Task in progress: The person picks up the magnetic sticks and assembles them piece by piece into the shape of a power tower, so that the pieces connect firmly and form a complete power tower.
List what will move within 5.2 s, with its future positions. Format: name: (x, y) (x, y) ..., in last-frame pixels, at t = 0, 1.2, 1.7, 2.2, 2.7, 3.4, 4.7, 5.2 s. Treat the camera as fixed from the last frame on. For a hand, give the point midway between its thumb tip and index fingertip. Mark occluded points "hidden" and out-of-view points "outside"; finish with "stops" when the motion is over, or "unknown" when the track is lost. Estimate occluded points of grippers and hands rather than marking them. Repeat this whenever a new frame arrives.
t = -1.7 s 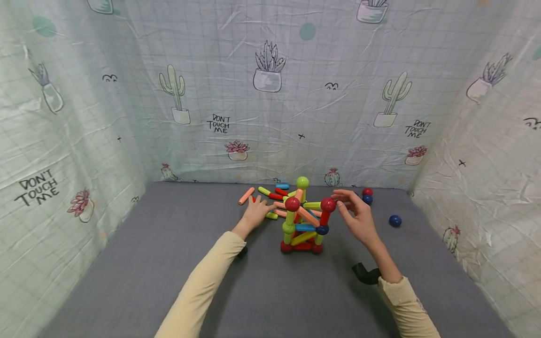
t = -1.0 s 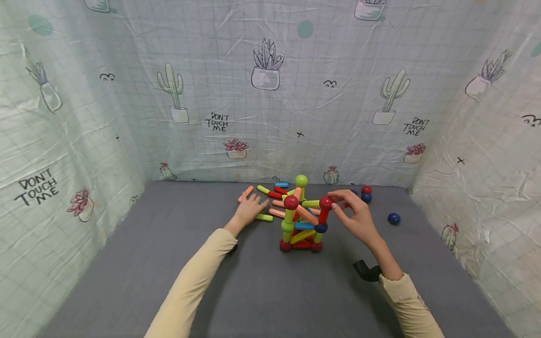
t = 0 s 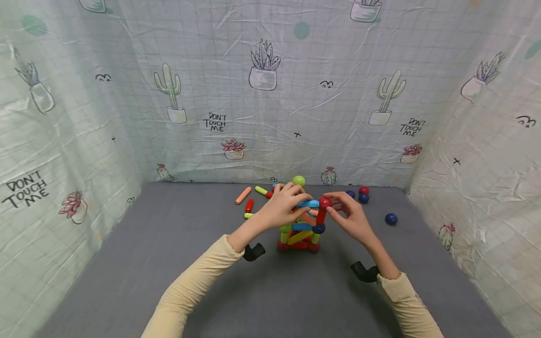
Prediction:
short blue magnetic stick: (309, 204) (305, 202) (295, 201) (289, 195) (289, 194) (290, 190) (289, 194) (306, 196)
short red magnetic stick: (249, 206) (249, 206) (249, 206) (250, 203) (251, 202) (303, 204) (299, 206) (289, 195)
left hand: (310, 208) (271, 226) (272, 210) (261, 195) (249, 204) (302, 207) (268, 228) (282, 202)
right hand: (325, 203) (325, 215) (307, 234) (296, 239) (326, 198) (317, 201) (315, 228) (285, 245)

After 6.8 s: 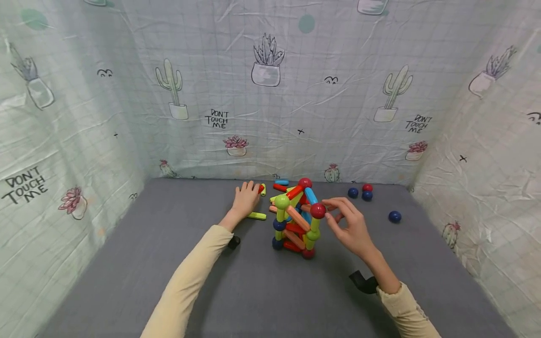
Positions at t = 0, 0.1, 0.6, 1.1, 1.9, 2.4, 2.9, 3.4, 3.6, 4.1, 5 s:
short red magnetic stick: (261, 188) (263, 186) (299, 203) (304, 207) (300, 206) (308, 207) stops
short lime-green magnetic stick: (264, 192) (264, 192) (264, 192) (264, 192) (264, 192) (264, 192) (264, 192) (261, 189) (261, 191) (261, 192) (282, 184)
left hand: (260, 191) (264, 187) (299, 205) (301, 208) (284, 205) (262, 203) (256, 198) (263, 198) (260, 200) (261, 202) (280, 184)

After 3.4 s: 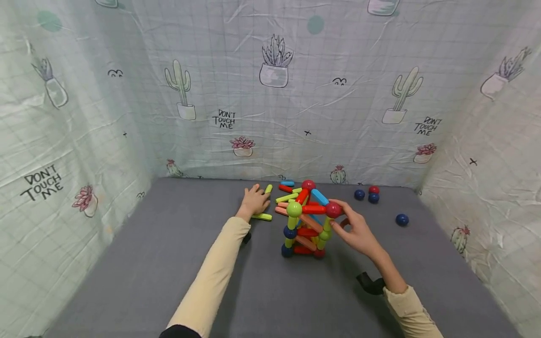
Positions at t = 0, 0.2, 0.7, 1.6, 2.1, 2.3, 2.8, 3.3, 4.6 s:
magnetic stick-and-ball tower: (308, 226) (308, 226) (308, 226) (308, 226) (308, 226) (307, 227) (288, 229) (264, 227) (267, 227)
short blue magnetic stick: (320, 197) (320, 197) (320, 197) (320, 197) (320, 197) (320, 197) (299, 198) (273, 196) (276, 195)
short red magnetic stick: (303, 196) (303, 196) (303, 196) (303, 196) (303, 196) (304, 196) (282, 198) (256, 196) (259, 195)
short red magnetic stick: (314, 209) (314, 209) (314, 209) (314, 209) (314, 209) (314, 209) (291, 211) (265, 209) (268, 208)
short lime-green magnetic stick: (268, 190) (268, 192) (267, 192) (289, 185) (296, 194) (296, 194) (271, 196) (243, 194) (247, 194)
left hand: (268, 198) (265, 200) (267, 202) (286, 185) (283, 203) (286, 221) (266, 228) (240, 228) (244, 230)
right hand: (328, 213) (328, 212) (328, 213) (330, 212) (329, 223) (326, 231) (304, 232) (286, 227) (303, 203)

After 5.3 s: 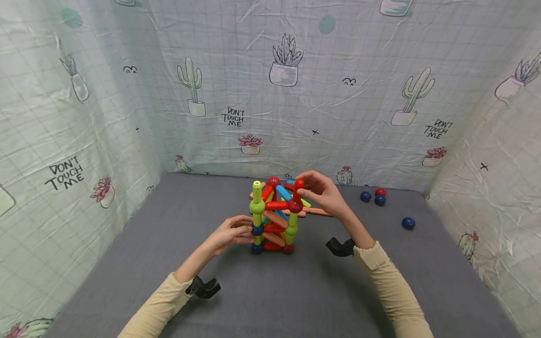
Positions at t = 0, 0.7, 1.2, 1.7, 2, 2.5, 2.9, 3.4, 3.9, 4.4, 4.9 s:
short blue magnetic stick: (284, 193) (284, 193) (290, 199) (278, 206) stops
short red magnetic stick: (267, 192) (267, 193) (276, 190) (281, 192) stops
short red magnetic stick: (277, 206) (277, 206) (268, 201) (266, 196) stops
short lime-green magnetic stick: (257, 192) (257, 192) (259, 177) (269, 171) (273, 169) stops
short red magnetic stick: (298, 190) (297, 191) (283, 200) (260, 197) (259, 192) stops
short lime-green magnetic stick: (305, 202) (305, 202) (305, 202) (305, 202) (305, 202) (305, 202) (307, 202) (306, 192) (302, 186) (300, 190) (300, 190)
left hand: (251, 224) (246, 228) (249, 207) (256, 201) (248, 214) (256, 229) (257, 229) (256, 226) (255, 220) stops
right hand: (295, 187) (300, 211) (288, 228) (274, 237) (304, 220) (306, 201) (304, 202) (306, 191) (299, 185) (332, 187) (399, 215)

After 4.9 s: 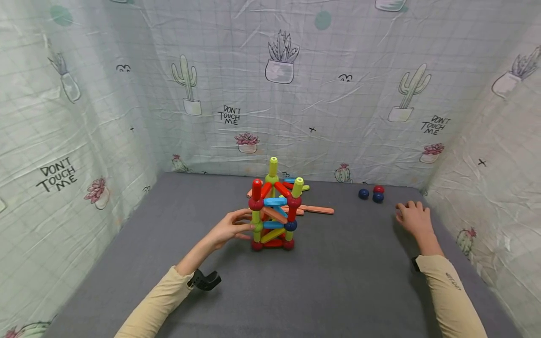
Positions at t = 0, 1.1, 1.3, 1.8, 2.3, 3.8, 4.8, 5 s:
dark blue magnetic ball: (363, 193) (363, 193) (363, 193) (363, 193) hidden (274, 153) stops
right hand: (396, 211) (299, 176) (313, 172) (360, 181) (360, 196) (270, 156) (372, 197) (368, 196)

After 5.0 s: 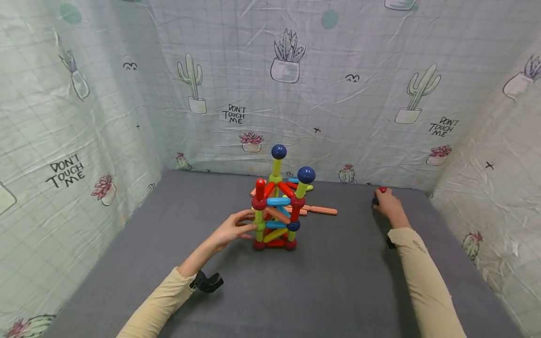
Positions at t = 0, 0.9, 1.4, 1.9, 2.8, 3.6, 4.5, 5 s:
dark blue magnetic ball: (306, 175) (312, 170) (316, 168) (300, 173) stops
dark blue magnetic ball: (376, 200) (260, 174) stops
long salmon magnetic stick: (323, 209) (323, 209) (323, 209) (323, 209) (323, 209) (315, 210) (332, 174) (285, 172)
left hand: (256, 220) (256, 221) (256, 221) (256, 221) (257, 222) (256, 221) (256, 221) (243, 180)
right hand: (373, 198) (257, 177) (315, 161) (292, 174) (311, 177) (314, 212) (329, 178) (283, 184)

